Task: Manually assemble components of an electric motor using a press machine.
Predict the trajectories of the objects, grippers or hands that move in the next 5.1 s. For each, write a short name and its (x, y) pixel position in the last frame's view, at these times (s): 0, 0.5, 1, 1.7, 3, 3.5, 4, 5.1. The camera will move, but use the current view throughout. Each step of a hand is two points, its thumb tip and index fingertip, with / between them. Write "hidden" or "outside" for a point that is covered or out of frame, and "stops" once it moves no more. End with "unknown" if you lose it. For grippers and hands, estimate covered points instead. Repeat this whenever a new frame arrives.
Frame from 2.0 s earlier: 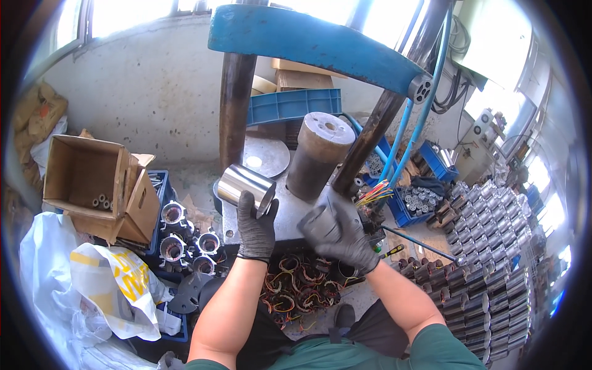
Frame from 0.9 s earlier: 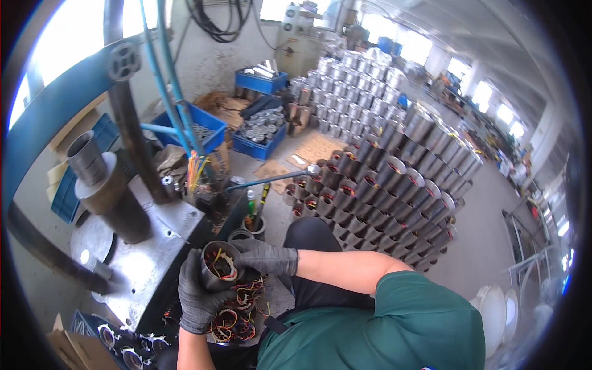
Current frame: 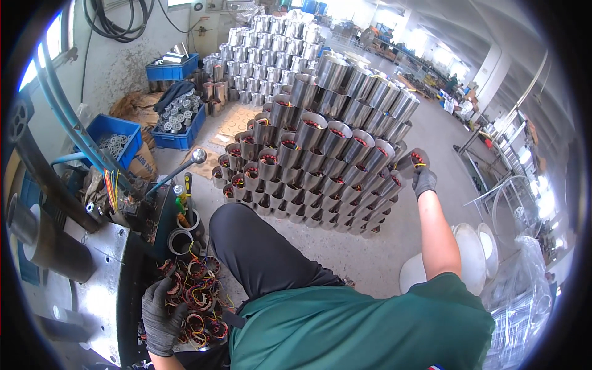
shiny motor housing with wired stator: (413, 164) (401, 163) hidden hidden hidden hidden hidden hidden
left hand: (187, 308)/(168, 281) (187, 308)/(170, 284) (127, 295)/(109, 283) (119, 298)/(104, 289) (152, 285)/(103, 275) (146, 287)/(97, 280) (142, 290)/(106, 277) (131, 285)/(116, 276)
right hand: (418, 167)/(417, 168) (410, 161)/(403, 163) (214, 219)/(206, 211) (175, 293)/(168, 279) (119, 263)/(115, 261) (112, 257)/(108, 257) (131, 297)/(108, 260) (120, 276)/(111, 270)

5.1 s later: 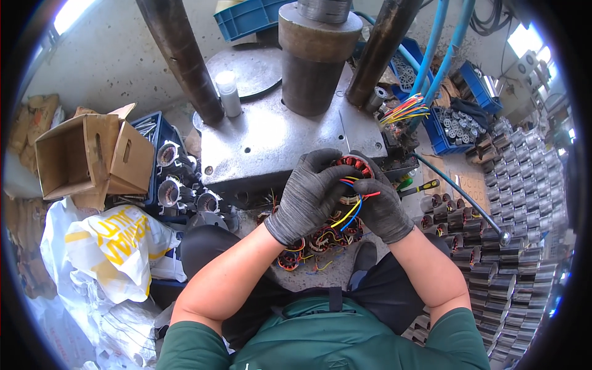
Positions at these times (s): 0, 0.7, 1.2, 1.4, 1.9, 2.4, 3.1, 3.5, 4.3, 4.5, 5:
stator with red windings and lead wires: (352, 178) (343, 185) (356, 167) (341, 161) (308, 146) (299, 146) (329, 175) stops
thin metal pick: (344, 129) (344, 129) (344, 129) (344, 129) (344, 129) (370, 136) (371, 182) (371, 183) (375, 182) (369, 184) (366, 186)
left hand: (340, 185)/(347, 167) (334, 181)/(328, 163) (358, 206)/(330, 141) (360, 195)/(318, 135) (325, 176)/(284, 122) (315, 173)/(272, 119) (339, 198)/(314, 146) (341, 202)/(316, 148) (342, 200)/(312, 150) stops
right hand: (364, 183)/(346, 155) (339, 205)/(341, 162) (364, 171)/(346, 153) (353, 169)/(335, 149) (368, 159)/(349, 137) (394, 130)/(388, 124) (366, 183)/(363, 175) (360, 182)/(358, 174) (361, 180)/(359, 173) (358, 183)/(356, 174) (356, 183)/(354, 175)

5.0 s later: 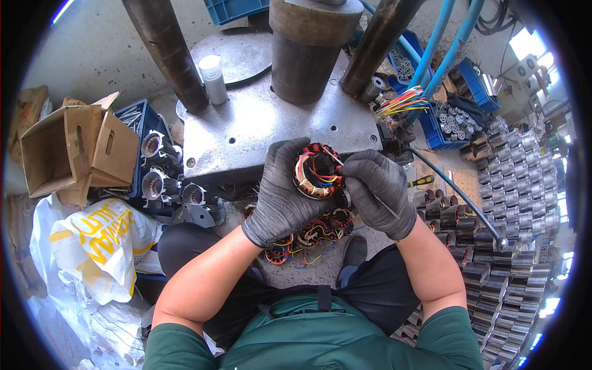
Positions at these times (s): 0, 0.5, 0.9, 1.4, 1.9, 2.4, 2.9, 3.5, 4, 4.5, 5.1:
stator with red windings and lead wires: (319, 170) (314, 170) (303, 159) (299, 86) outside outside outside hidden hidden hidden hidden
thin metal pick: (361, 183) (354, 189) (378, 153) (330, 111) hidden hidden hidden hidden hidden hidden hidden
white woven sack with red print: hidden hidden hidden hidden hidden hidden hidden outside (164, 364) (166, 362) (173, 363)
left hand: (334, 198)/(305, 145) (330, 195)/(302, 144) (319, 189)/(287, 136) (325, 130)/(282, 53) outside outside outside (95, 314)/(87, 284) (175, 364)/(178, 363) (148, 359)/(144, 359) (211, 349)/(202, 350)
right hand: (350, 180)/(347, 171) (341, 183)/(339, 173) (361, 144)/(364, 131) (327, 154)/(333, 127) (323, 160)/(328, 134) (324, 167)/(327, 142) (326, 172)/(325, 143) (287, 167)/(279, 151) (314, 200)/(307, 196) (365, 202)/(359, 199) (374, 172)/(368, 168)

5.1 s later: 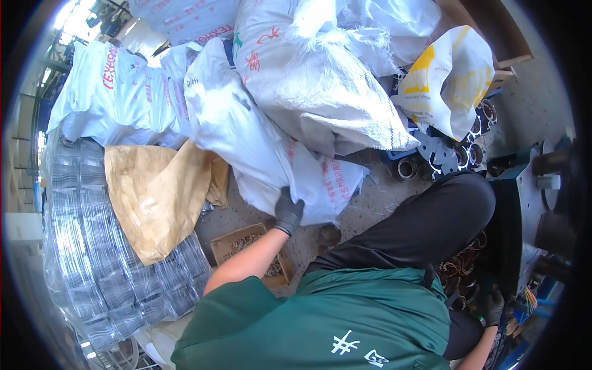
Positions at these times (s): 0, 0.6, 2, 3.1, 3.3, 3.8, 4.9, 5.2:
white woven sack with red print: (259, 153) (278, 165) (260, 169) (240, 152) (219, 136) (264, 167) (236, 135) (262, 142)
left hand: (300, 197)/(290, 185) (343, 224)/(341, 222) (252, 147)/(227, 135) (127, 78)/(133, 75) (66, 55)/(69, 57) (194, 107)/(177, 91) (204, 110)/(200, 109) (231, 129)/(226, 119)
right hand: (488, 296)/(489, 290) (489, 302)/(491, 299) (497, 278)/(500, 273) (499, 262)/(504, 254) (499, 262)/(503, 256) (492, 288)/(493, 283) (486, 295)/(487, 290) (489, 300)/(492, 295)

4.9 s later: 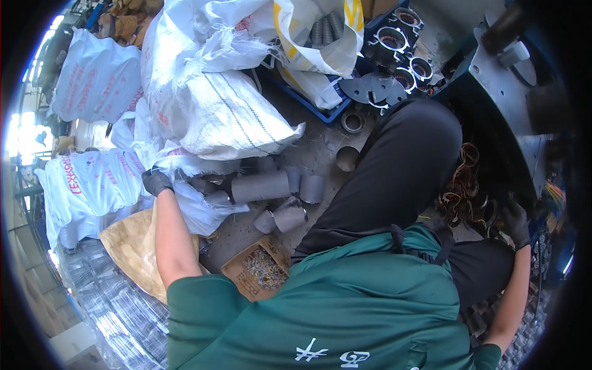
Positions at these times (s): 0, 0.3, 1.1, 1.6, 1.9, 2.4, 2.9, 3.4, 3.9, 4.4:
white woven sack with red print: (180, 180) (193, 179) (207, 173) stops
grey wrapping paper: hidden hidden hidden hidden hidden (371, 124) (363, 105) (355, 147) (358, 104) (362, 103)
grey steel sleeve: (312, 189) (312, 189) (326, 186) (321, 143) (331, 133) (322, 145) stops
grey steel sleeve: (290, 216) (290, 216) (290, 216) (290, 216) (290, 216) (290, 216) (335, 188) (335, 191) stops
grey steel sleeve: (275, 184) (275, 184) (275, 184) (275, 184) (275, 184) (275, 184) (275, 184) (299, 180) (310, 179) (318, 172)
grey steel sleeve: (246, 189) (246, 189) (246, 189) (246, 189) (246, 189) (246, 189) (246, 189) (275, 184) (286, 182) (293, 181)
left hand: (155, 169)/(153, 170) (180, 174)/(172, 168) (322, 204)/(320, 190) (326, 158)/(326, 149) (326, 142)/(330, 134) (332, 178)/(336, 166) (332, 206)/(340, 196) (333, 143)/(328, 132) (312, 188)/(319, 183) (304, 185)/(310, 174)
right hand: (504, 210)/(504, 205) (510, 215)/(512, 207) (510, 233)/(509, 227) (509, 236)/(509, 230) (519, 176)/(518, 164) (372, 104)/(366, 95) (373, 87)/(361, 66) (356, 124)/(346, 107) (366, 74)/(373, 46) (358, 81)/(363, 53)

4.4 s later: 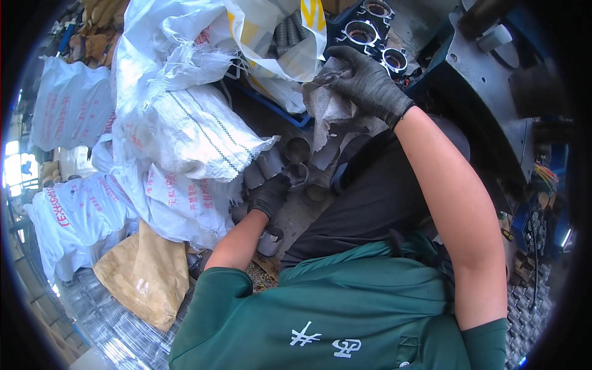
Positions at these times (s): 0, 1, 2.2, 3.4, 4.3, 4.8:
grey wrapping paper: (333, 106) (327, 130) (327, 129) (324, 103) (321, 123) (321, 124)
grey steel sleeve: (272, 190) (275, 156) (280, 151) (279, 163) hidden hidden
left hand: (285, 191)/(289, 179) (273, 168)/(275, 157) (283, 149)/(283, 130) (258, 192)/(260, 187) (302, 214)/(300, 205) (300, 242)/(295, 230)
right hand: (326, 83)/(330, 53) (323, 101)/(321, 70) (319, 100)/(324, 80) (325, 74)/(338, 44) (329, 83)/(329, 65) (325, 86)/(327, 66)

